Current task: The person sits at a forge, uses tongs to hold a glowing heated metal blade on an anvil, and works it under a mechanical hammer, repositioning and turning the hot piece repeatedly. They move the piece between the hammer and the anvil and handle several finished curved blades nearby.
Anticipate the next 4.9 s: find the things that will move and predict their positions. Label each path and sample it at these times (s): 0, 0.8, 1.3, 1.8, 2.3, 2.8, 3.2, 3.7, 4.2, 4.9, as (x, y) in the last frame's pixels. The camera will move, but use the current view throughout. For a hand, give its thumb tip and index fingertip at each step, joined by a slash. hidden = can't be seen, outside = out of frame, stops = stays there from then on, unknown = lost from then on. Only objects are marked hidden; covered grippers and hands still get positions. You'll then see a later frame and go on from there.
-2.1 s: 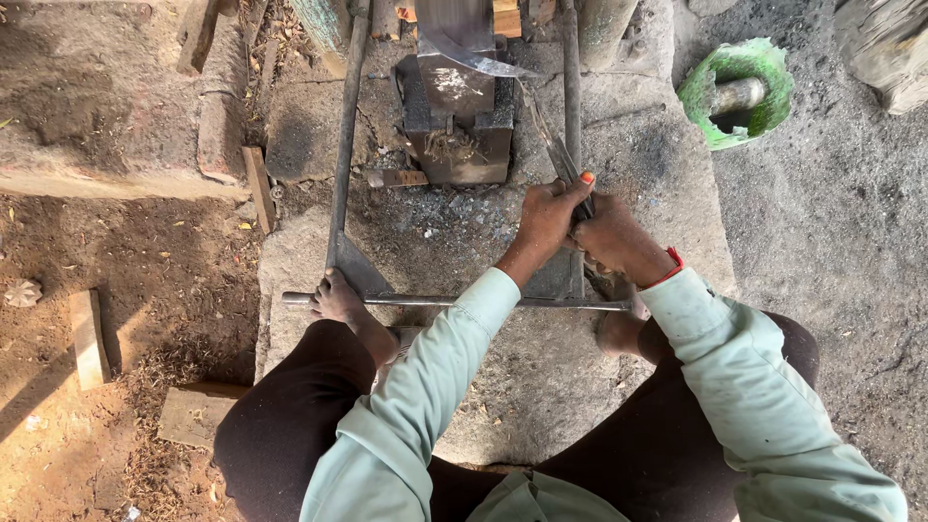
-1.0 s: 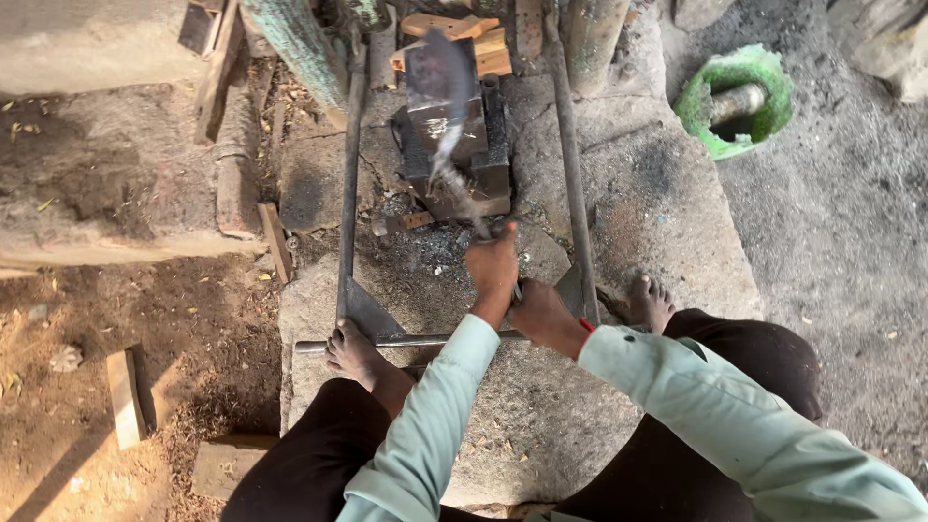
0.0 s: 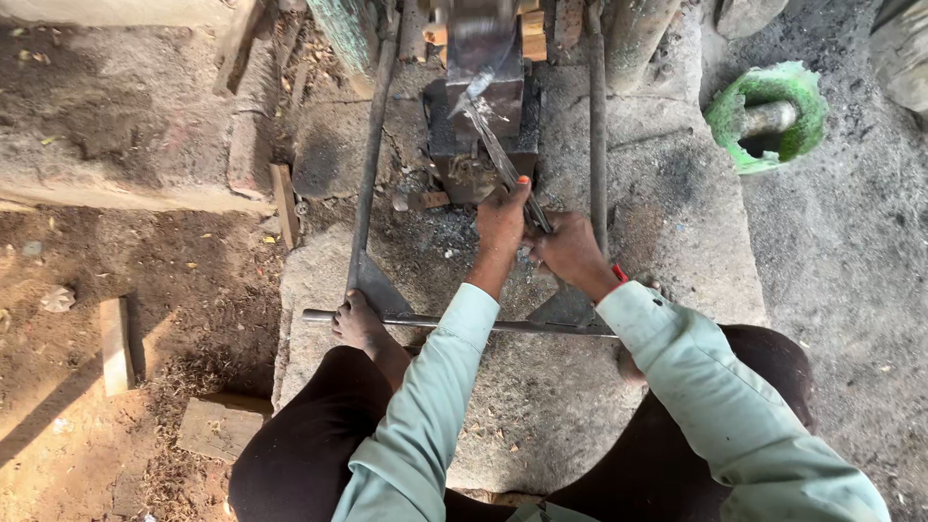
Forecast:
curved steel sickle blade: (489, 70) (489, 65) (488, 73) (497, 55) (504, 63) (507, 85) (507, 83) (515, 82) (515, 91) (520, 102)
long iron tongs: (505, 167) (500, 165) (502, 167) (489, 169) (480, 178) (478, 190) (476, 199) (472, 207) (471, 218) (470, 230)
left hand: (524, 178)/(525, 196) (523, 179)/(521, 198) (521, 176)/(519, 192) (503, 171)/(510, 189) (494, 181)/(496, 202) (491, 190)/(486, 201) (484, 199)/(485, 217) (479, 213)/(480, 234) (478, 222)/(477, 243) (475, 235)/(478, 255)
right hand: (534, 233)/(527, 235) (527, 231)/(522, 237) (524, 230)/(521, 235) (506, 243)/(509, 247) (487, 260)/(494, 267) (471, 266)/(488, 265) (473, 268)/(488, 269) (464, 284)/(478, 283) (457, 294)/(474, 290) (449, 306)/(471, 301)

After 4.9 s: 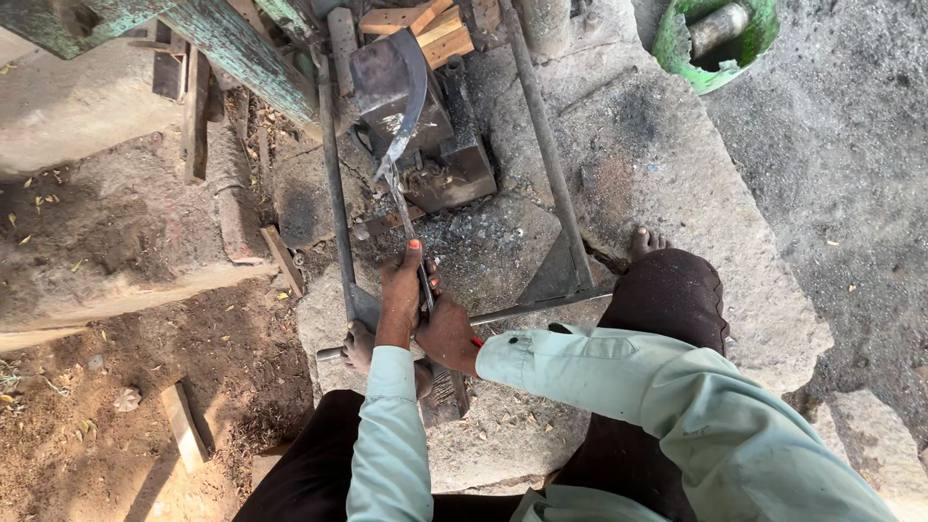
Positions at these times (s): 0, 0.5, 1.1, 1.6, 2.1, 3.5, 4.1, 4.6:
curved steel sickle blade: (415, 104) (406, 91) (401, 79) (383, 89) (371, 67) (384, 109) (389, 119) (414, 136)
long iron tongs: (410, 236) (413, 216) (416, 198) (418, 175) (406, 165) (392, 238) (396, 256) (411, 274)
left hand: (414, 241)/(425, 258) (419, 221)/(428, 237) (424, 197)/(429, 214) (428, 175)/(440, 190) (417, 149)/(423, 164) (398, 240)/(408, 258) (402, 260)/(412, 282) (418, 282)/(429, 300)
right hand: (411, 313)/(434, 301) (426, 286)/(439, 287) (439, 263)/(450, 268) (450, 240)/(461, 246) (446, 228)/(457, 236) (415, 313)/(422, 317) (415, 331)/(422, 333) (425, 357)/(434, 344)

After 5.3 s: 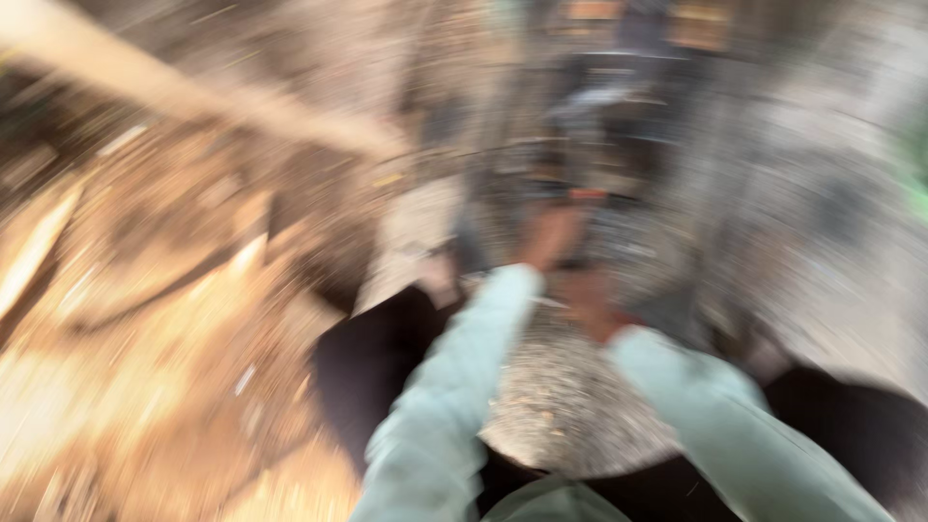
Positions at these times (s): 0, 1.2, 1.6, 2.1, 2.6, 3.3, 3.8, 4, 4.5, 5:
curved steel sickle blade: (606, 96) hidden (616, 46) (625, 50) (639, 62) (657, 45) (665, 56) (666, 61) (666, 66) (668, 49)
long iron tongs: (580, 181) hidden (606, 141) (587, 161) (580, 186) (594, 168) (584, 181) (583, 185) (576, 190) (590, 170)
left hand: (592, 202)/(591, 206) (641, 147)/(619, 181) (637, 134)/(626, 160) (600, 173)/(601, 191) (587, 193)/(586, 221) (599, 176)/(594, 198) (589, 189)/(586, 214) (584, 194)/(584, 215) (575, 199)/(583, 212) (596, 177)/(591, 198)
right hand: (559, 268)/(561, 271) (605, 206)/(618, 221) (600, 219)/(610, 227) (579, 239)/(588, 247) (565, 259)/(568, 262) (574, 247)/(576, 249) (560, 255)/(570, 254) (554, 258)/(567, 256) (544, 262)/(564, 259) (568, 249)/(575, 248)

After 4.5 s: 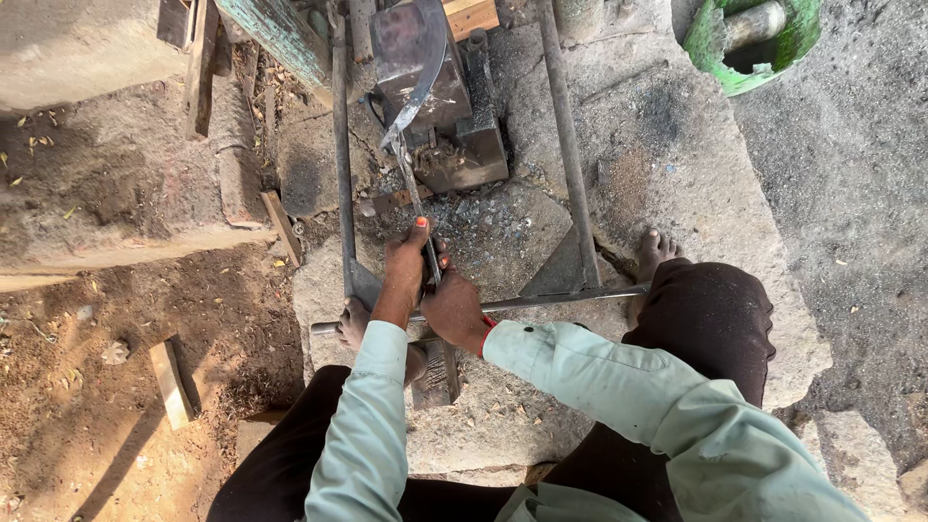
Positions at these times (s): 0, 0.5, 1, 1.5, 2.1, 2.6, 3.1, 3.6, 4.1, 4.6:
curved steel sickle blade: (431, 73) (421, 59) (422, 52) (405, 47) (389, 51) (388, 63) (395, 87) (437, 111) (659, 43) (684, 19)
long iron tongs: (418, 210) (418, 188) (424, 180) (423, 158) (405, 161) (404, 193) (400, 221) (440, 262) (689, 140) (686, 109)
left hand: (421, 219)/(436, 225) (425, 193)/(434, 211) (431, 183)/(438, 199) (434, 156)/(449, 172) (418, 154)/(431, 174) (414, 191)/(417, 206) (409, 223)/(417, 242) (444, 270)/(456, 283) (547, 129)/(534, 115) (562, 155)/(560, 145)
right hand: (421, 288)/(440, 274) (434, 267)/(443, 261) (438, 256)/(447, 262) (454, 234)/(463, 241) (430, 235)/(443, 247) (430, 266)/(442, 273) (417, 298)/(425, 301) (462, 341)/(460, 330) (703, 200)/(709, 194) (684, 140)/(685, 150)

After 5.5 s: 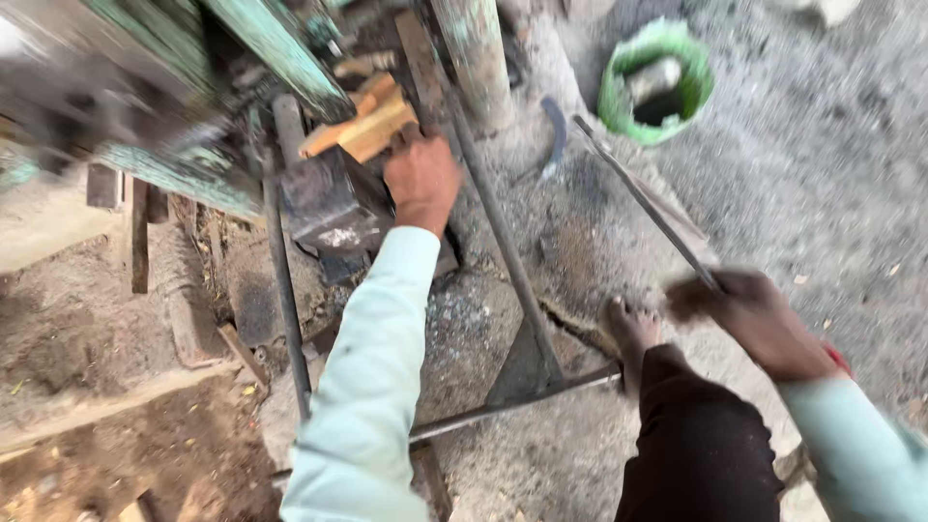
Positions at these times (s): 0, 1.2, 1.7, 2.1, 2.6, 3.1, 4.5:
long iron tongs: (655, 215) (781, 155) (655, 38) (652, 38) (637, 57) (633, 57) (638, 101)
left hand: (441, 146)/(428, 135) (349, 57)/(336, 46) unknown
right hand: (689, 294)/(668, 288) (722, 232)/(723, 221) (618, 73)/(619, 80) (613, 105)/(606, 83) (616, 109)/(608, 98) (614, 113)/(609, 95) (608, 130)/(610, 132)

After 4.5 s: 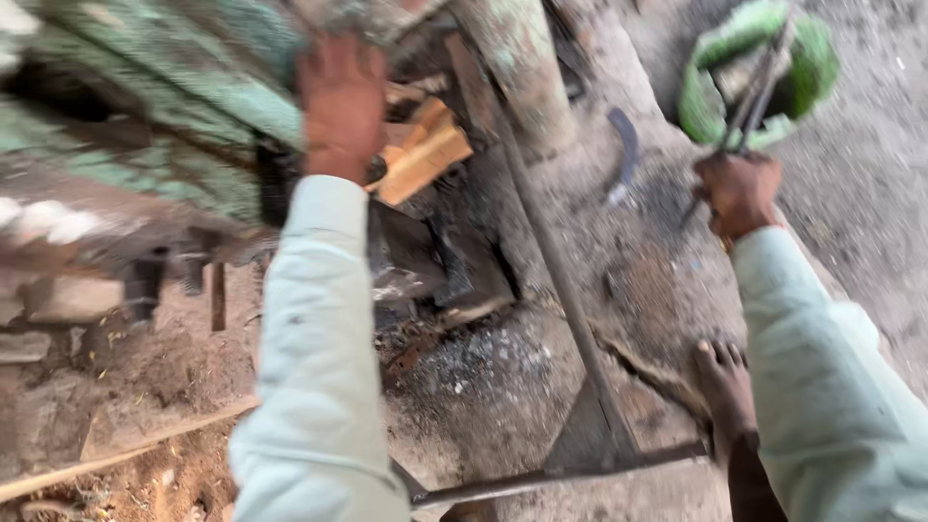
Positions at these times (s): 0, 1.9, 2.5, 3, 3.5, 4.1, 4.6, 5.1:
long iron tongs: (748, 113) (726, 135) (730, 137) (728, 135) (727, 134) (746, 129) (735, 138) outside
left hand: (380, 93)/(368, 43) (336, 83)/(333, 61) (329, 82)/(334, 29) (357, 123)/(347, 11) (335, 71)/outside (359, 135)/outside (374, 119)/(377, 71) (557, 449)/(546, 462)
right hand: (704, 152)/(708, 154) (695, 152)/(691, 151) (719, 154)/(706, 154) (699, 158)/(693, 158) (695, 159)/(703, 155) (715, 143)/(708, 154) (694, 156)/(699, 164) (909, 320)/(904, 316)

